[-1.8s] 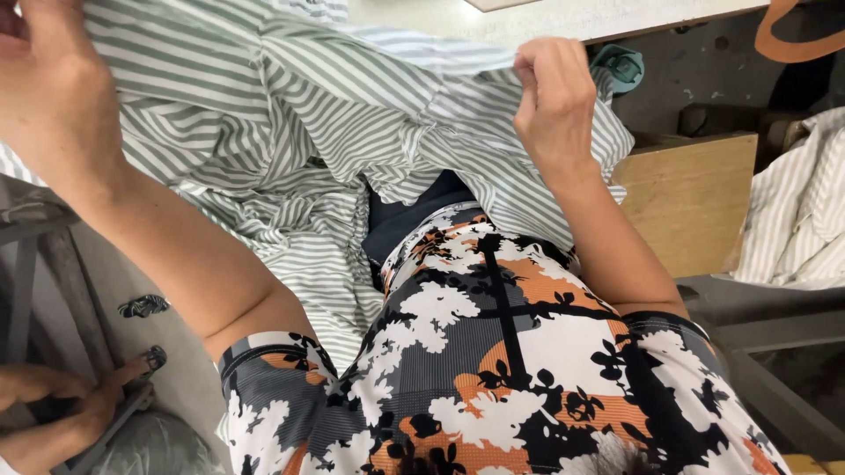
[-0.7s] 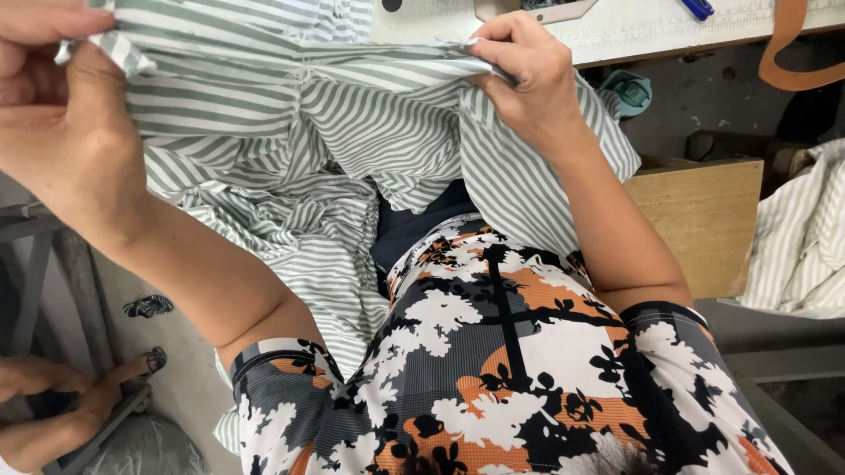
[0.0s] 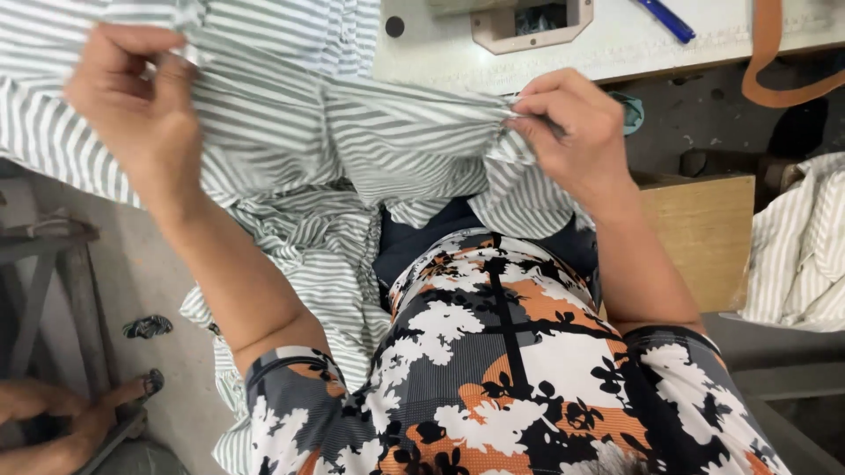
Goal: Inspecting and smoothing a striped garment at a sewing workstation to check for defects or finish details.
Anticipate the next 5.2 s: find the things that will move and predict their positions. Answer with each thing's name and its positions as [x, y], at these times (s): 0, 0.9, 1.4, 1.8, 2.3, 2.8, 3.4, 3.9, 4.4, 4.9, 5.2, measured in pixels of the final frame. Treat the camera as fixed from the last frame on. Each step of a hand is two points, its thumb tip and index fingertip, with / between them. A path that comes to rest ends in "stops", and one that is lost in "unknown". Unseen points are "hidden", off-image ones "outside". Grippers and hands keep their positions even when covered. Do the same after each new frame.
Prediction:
green and white striped garment: [383, 139] [397, 129] [424, 128] [452, 125] [463, 131] [481, 128] [507, 148] [490, 142] [504, 146] [516, 149] [512, 156]
left hand: [165, 48]/[164, 35] [265, 57]/[251, 49] [312, 54]/[303, 46] [359, 29]/[355, 20] [383, 38]/[380, 30] [386, 31]/[377, 19] [440, 71]/[427, 62] [445, 85]/[430, 75] [480, 101]/[469, 95] [500, 124]/[489, 119] [503, 134]/[494, 125]
right hand: [506, 112]/[519, 110] [548, 80]/[561, 92] [575, 89]/[583, 102] [574, 121]/[583, 125] [577, 133]/[584, 141] [580, 131]/[594, 142] [584, 186]/[602, 194] [506, 140]/[517, 128] [518, 166]/[539, 176] [520, 176]/[536, 139] [495, 145]/[503, 137]

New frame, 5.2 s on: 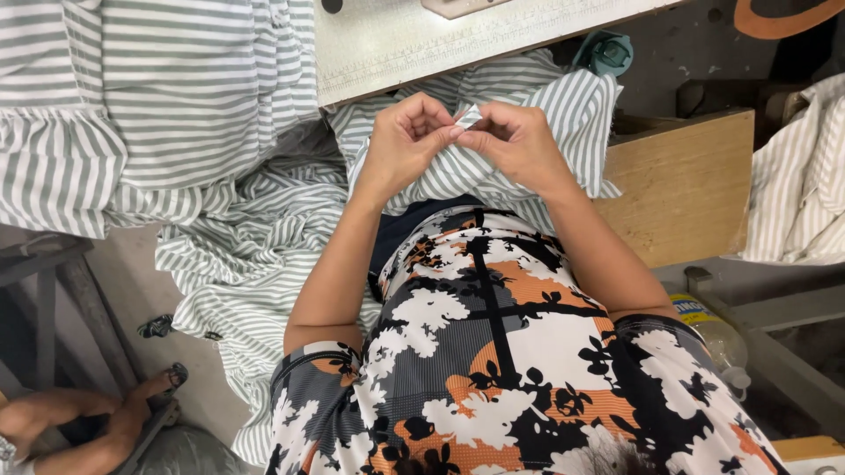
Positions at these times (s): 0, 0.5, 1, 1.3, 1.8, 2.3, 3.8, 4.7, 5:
green and white striped garment: [475, 152] [474, 142] [470, 145] [467, 147] [481, 131] [486, 115] [486, 112] [495, 108] [485, 112]
left hand: [462, 129]/[452, 120] [435, 151]/[424, 138] [413, 146]/[393, 151] [391, 126]/[387, 136] [401, 87]/[400, 80] [408, 62]/[404, 69] stops
right hand: [456, 142]/[463, 131] [518, 93]/[521, 106] [534, 81]/[542, 100] [541, 78]/[544, 96] [567, 42]/[573, 58] [571, 18]/[576, 30] [582, 24]/[585, 23] stops

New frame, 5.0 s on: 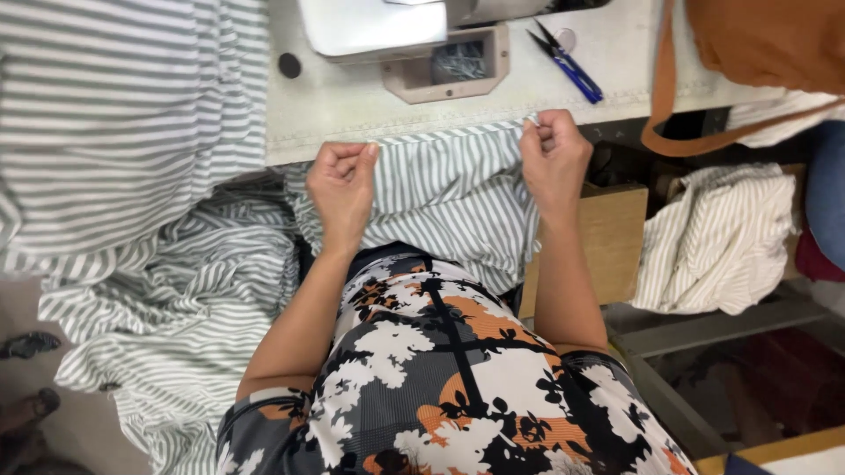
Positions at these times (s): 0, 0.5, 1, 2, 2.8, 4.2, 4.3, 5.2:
green and white striped garment: [442, 195] [443, 202] [469, 222] [464, 224] [448, 245] [454, 237] [453, 238] [414, 230]
blue thread snips: [568, 63] [568, 63] [568, 63] [543, 163] [505, 184] [563, 117] [577, 91] [524, 199]
left hand: [372, 141]/[363, 144] [369, 146]/[362, 150] [480, 143]/[474, 127] [482, 137]/[485, 135] [491, 175]/[496, 177] [473, 159]/[467, 154] [471, 158]/[465, 151] [356, 320]/[352, 288]
right hand: [531, 126]/[537, 125] [535, 124]/[539, 123] [530, 137]/[533, 138] [539, 173]/[533, 175] [503, 172]/[492, 189] [546, 113]/[542, 118] [563, 84]/[577, 75] [445, 263]/[449, 274]

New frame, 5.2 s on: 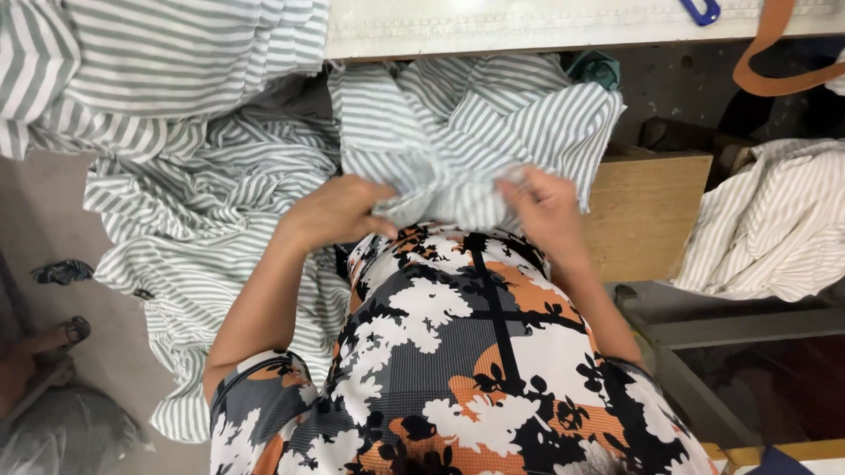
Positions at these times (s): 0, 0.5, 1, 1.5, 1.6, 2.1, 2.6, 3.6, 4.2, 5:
green and white striped garment: [469, 142] [516, 118] [501, 121] [489, 146] [534, 176] [406, 123] [432, 132] [422, 133] [436, 116] [442, 143]
left hand: [397, 235]/[394, 205] [378, 133]/[342, 81] [321, 107]/[283, 85] [361, 164]/[348, 115] [328, 209]/[311, 136] [343, 222]/[340, 192] [381, 207]/[392, 181] [393, 168]/[390, 167] [364, 140]/[372, 149] [306, 154]/[331, 167]
right hand: [499, 181]/[502, 194] [774, 67]/[757, 103] [762, 92]/[781, 56] [631, 187]/[629, 169] [753, 188]/[759, 191] [522, 130]/[498, 123] [475, 112]/[457, 112] [450, 96]/[442, 101] [475, 91]/[461, 89] [455, 101]/[445, 108]

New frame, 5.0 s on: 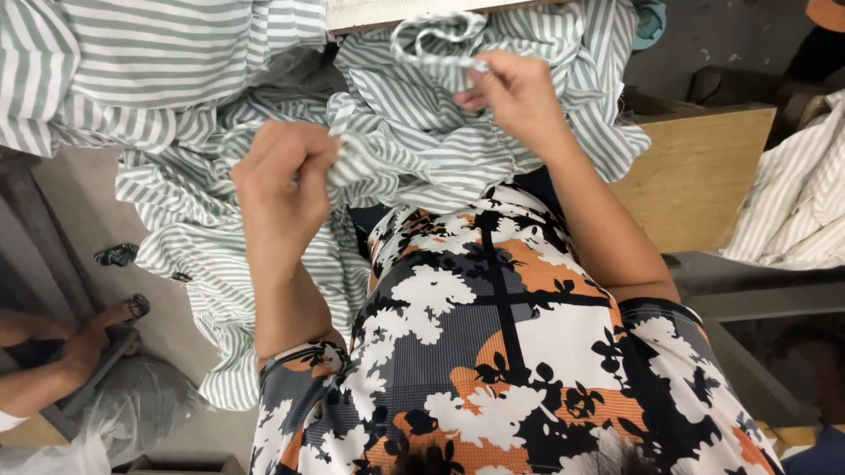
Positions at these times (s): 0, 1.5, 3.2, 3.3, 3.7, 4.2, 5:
green and white striped garment: [456, 125] [480, 113] [455, 113] [444, 143] [433, 129] [414, 131] [411, 129]
left hand: [310, 149]/[336, 162] [424, 155]/[425, 165] unknown
right hand: [471, 75]/[460, 83] [515, 193]/[527, 191] [555, 159]/[553, 149] [574, 180]/[564, 175] [539, 95]/[539, 92] [456, 115]/[456, 102] [466, 145]/[474, 125]

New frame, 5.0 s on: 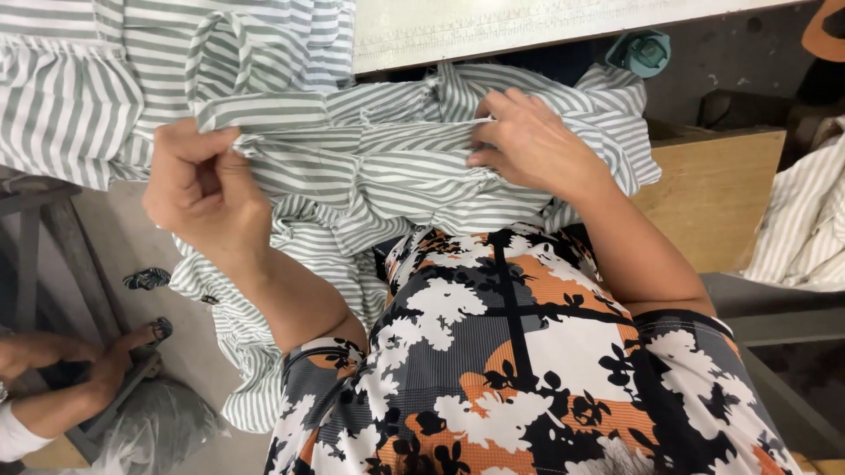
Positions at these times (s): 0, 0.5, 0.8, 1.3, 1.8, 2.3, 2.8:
green and white striped garment: [416, 152] [430, 154] [434, 157] [435, 156] [432, 142] [424, 147] [465, 135]
left hand: [216, 133]/[235, 146] [196, 159]/[211, 150] [206, 153]/[228, 154] [193, 167]/[211, 163] [221, 125]/[231, 123] [266, 114]/[267, 127] [385, 118]/[383, 116]
right hand: [470, 166]/[478, 147] [469, 188]/[490, 181] [499, 182]/[507, 178] [532, 146]/[523, 148] [558, 152]/[552, 160] [565, 155]/[566, 171] [579, 149]/[592, 139]

